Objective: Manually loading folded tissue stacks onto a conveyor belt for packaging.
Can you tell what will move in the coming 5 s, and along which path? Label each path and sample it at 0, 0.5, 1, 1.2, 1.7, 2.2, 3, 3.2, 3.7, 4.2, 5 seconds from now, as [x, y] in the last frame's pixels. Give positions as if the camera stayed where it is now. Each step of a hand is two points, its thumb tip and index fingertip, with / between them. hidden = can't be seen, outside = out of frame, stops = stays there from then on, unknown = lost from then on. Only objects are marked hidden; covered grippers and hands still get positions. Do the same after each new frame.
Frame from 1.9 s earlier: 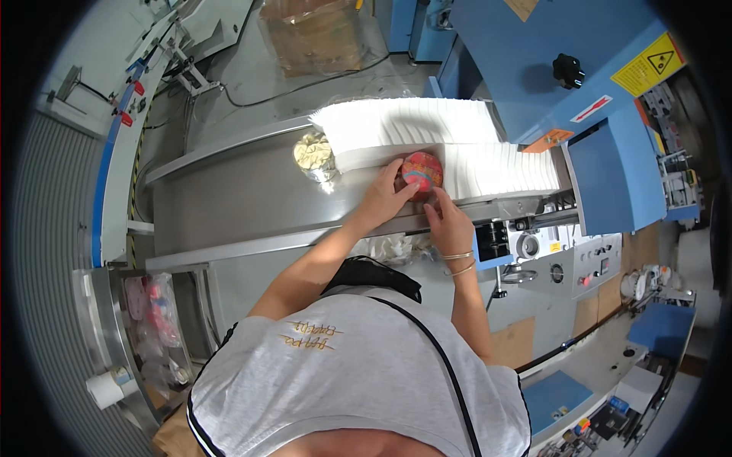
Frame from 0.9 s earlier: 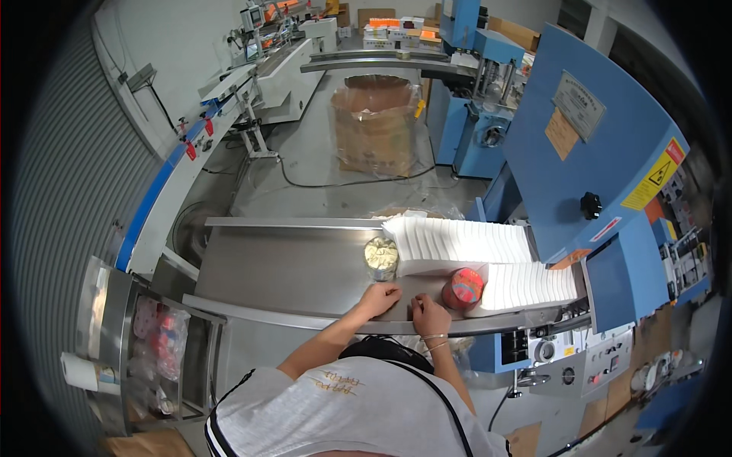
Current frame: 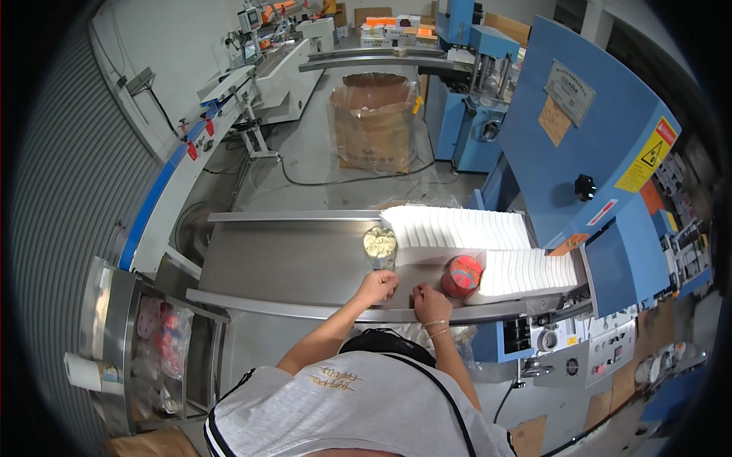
clear jar of pale yellow pieces: [380, 246] [380, 246] [380, 246] [380, 246] [380, 246] [380, 246] [377, 251] [369, 267] [371, 265] [365, 280] [365, 280]
left hand: [397, 279]/[397, 284] [398, 280]/[398, 284] [398, 280]/[398, 285] [397, 279]/[397, 284] [396, 279]/[397, 283] [395, 281]/[397, 284] [383, 231]/[381, 223] [389, 231]/[390, 228] [393, 222]/[385, 228] [400, 224]/[389, 218] [400, 225]/[387, 218]
right hand: [416, 290]/[420, 292] [416, 289]/[420, 292] [415, 289]/[420, 292] [414, 288]/[419, 290] [415, 290]/[419, 293] [415, 290]/[418, 292] [418, 291]/[421, 293] [419, 291]/[421, 293] [417, 291]/[420, 293] [425, 279]/[428, 275] [443, 282]/[458, 264]

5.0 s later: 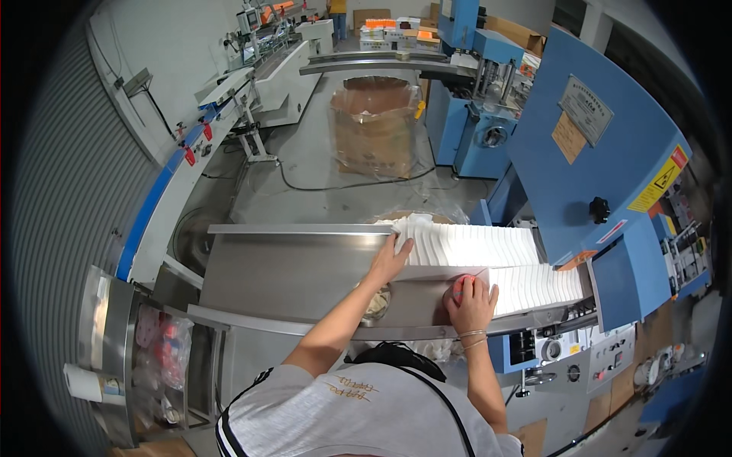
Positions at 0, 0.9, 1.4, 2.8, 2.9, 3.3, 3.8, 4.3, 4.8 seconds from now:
long row of folded white tissues: [467, 247] [467, 247] [467, 247] [455, 256] [455, 256] [455, 252] [456, 251] [421, 250] [363, 260]
left hand: [410, 241]/[394, 233] [403, 236]/[385, 231] [398, 234]/[379, 232] unknown
right hand: [452, 298]/[468, 281] [456, 306]/[465, 292] [465, 303]/[472, 292] [527, 237]/[530, 238] [527, 237]/[530, 238] [528, 238]/[529, 238] [507, 240]/[518, 247] [474, 235]/[485, 239] [423, 259]/[438, 266]

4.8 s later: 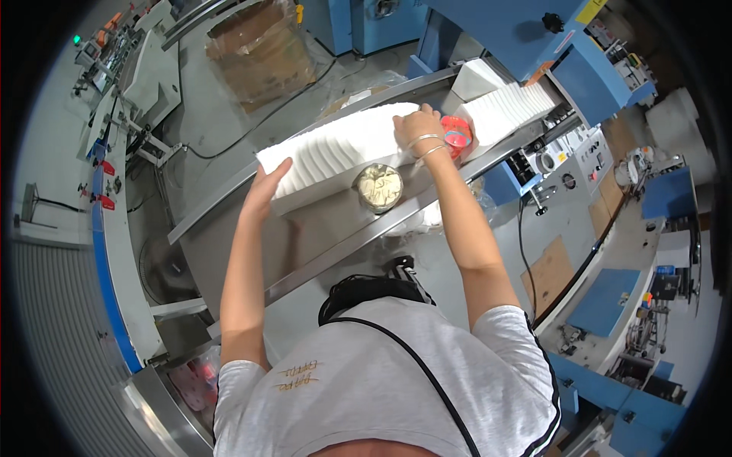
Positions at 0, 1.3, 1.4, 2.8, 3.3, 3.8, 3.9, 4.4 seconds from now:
long row of folded white tissues: [341, 152] [357, 146] [355, 146] [278, 209] [160, 374] [174, 441] [173, 442] [163, 444]
left hand: [290, 159]/[277, 155] [282, 163]/[270, 166] [280, 162]/[269, 166] [255, 230]/[253, 222] [173, 395]/[171, 384] [187, 453]/[195, 451] [188, 454]/[196, 455] [146, 393]/[146, 413]
right hand: [395, 123]/[411, 124] [423, 102]/[439, 105] [416, 107]/[435, 113] [325, 178]/[332, 163] [151, 322]/[147, 302] [157, 413]/[158, 408] [158, 416]/[159, 412] [142, 394]/[152, 395]

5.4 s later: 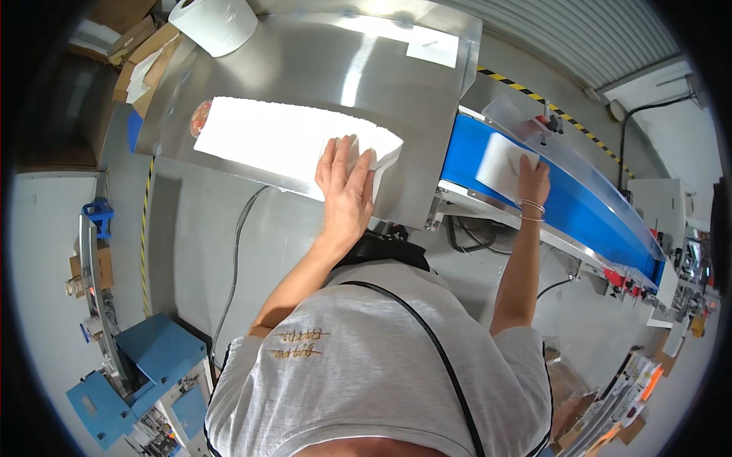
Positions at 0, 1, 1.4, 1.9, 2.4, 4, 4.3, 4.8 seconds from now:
small white tissue stack: [504, 166] [639, 245] [639, 245] [639, 245] hidden hidden hidden hidden
small white tissue stack: hidden [377, 151] [377, 155] [375, 154] [370, 156] [520, 165] [627, 239] [627, 239]
small white tissue stack: hidden hidden hidden hidden hidden hidden [372, 148] [428, 152]
left hand: [367, 175]/[370, 155] [352, 175]/[361, 158] [353, 176]/[365, 163] [356, 176]/[365, 158] [353, 180]/[366, 163] [344, 170]/[346, 142] [343, 174]/[351, 151] [336, 166]/[331, 140]
right hand: [516, 155]/[527, 163] [416, 166]/[423, 134] [385, 166]/[388, 135] [385, 165]/[384, 139] [387, 168]/[385, 139] [534, 171]/[535, 172] [493, 162]/[512, 143] [451, 147]/[451, 139]

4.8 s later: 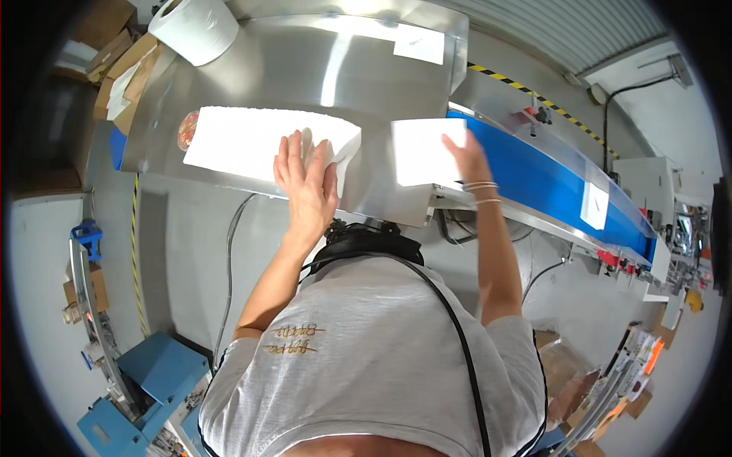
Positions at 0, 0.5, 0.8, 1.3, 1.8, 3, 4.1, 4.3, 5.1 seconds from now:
small white tissue stack: [427, 151] [605, 216] [605, 216] [605, 216] [605, 216] hidden hidden hidden hidden
small white tissue stack: hidden [356, 150] [418, 148] [536, 174] [536, 174] [536, 174] hidden hidden hidden
small white tissue stack: hidden hidden hidden [306, 134] [456, 146] [628, 231] [628, 231] [628, 231] hidden
small white tissue stack: hidden hidden hidden hidden hidden [286, 130] [585, 187] stops
small white tissue stack: hidden hidden hidden hidden hidden hidden [285, 134] [446, 141] [556, 176]
left hand: [334, 168]/[328, 142] [337, 172]/[345, 155] [328, 163]/[321, 140] [323, 164]/[327, 148] [310, 159]/[308, 141] [303, 161]/[307, 146] [288, 156]/[279, 134] [276, 157]/[274, 138] [268, 154]/[261, 134]
right hand: [446, 143]/[445, 135] [388, 168]/[388, 129] [434, 137]/[435, 133] [390, 153]/[391, 122] [475, 144]/[480, 142] [383, 147]/[386, 110] [345, 143]/[347, 122] [469, 144]/[475, 135] [392, 135]/[401, 126]

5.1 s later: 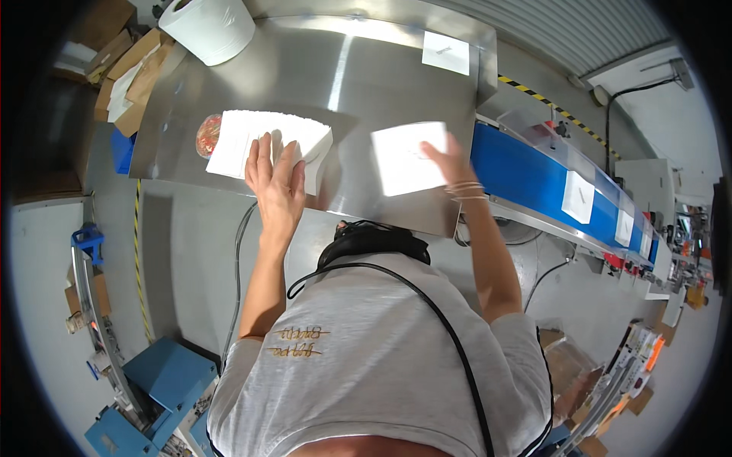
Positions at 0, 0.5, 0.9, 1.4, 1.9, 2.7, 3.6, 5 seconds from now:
small white tissue stack: [409, 158] [632, 242] [632, 242] [632, 242] [632, 242] [632, 242] hidden hidden
small white tissue stack: hidden [325, 149] [409, 148] [541, 181] [541, 181] [541, 181] [541, 181] hidden
small white tissue stack: hidden hidden hidden [310, 148] [461, 154] [565, 194] [565, 194] hidden
small white tissue stack: hidden hidden hidden hidden hidden [377, 149] [568, 194] [568, 194]
small white tissue stack: hidden hidden hidden hidden hidden hidden [316, 145] [598, 209]
left hand: [300, 165]/[293, 145] [308, 170]/[314, 156] [289, 166]/[279, 142] [297, 171]/[302, 155] [282, 157]/[280, 137] [272, 160]/[260, 139] [268, 157]/[254, 137] [247, 158]/[243, 142]
right hand: [421, 146]/[427, 136] [393, 163]/[394, 123] [422, 136]/[431, 130] [388, 159]/[390, 122] [477, 156]/[478, 147] [395, 135]/[398, 128] [337, 138]/[336, 133] [511, 158]/[523, 153]

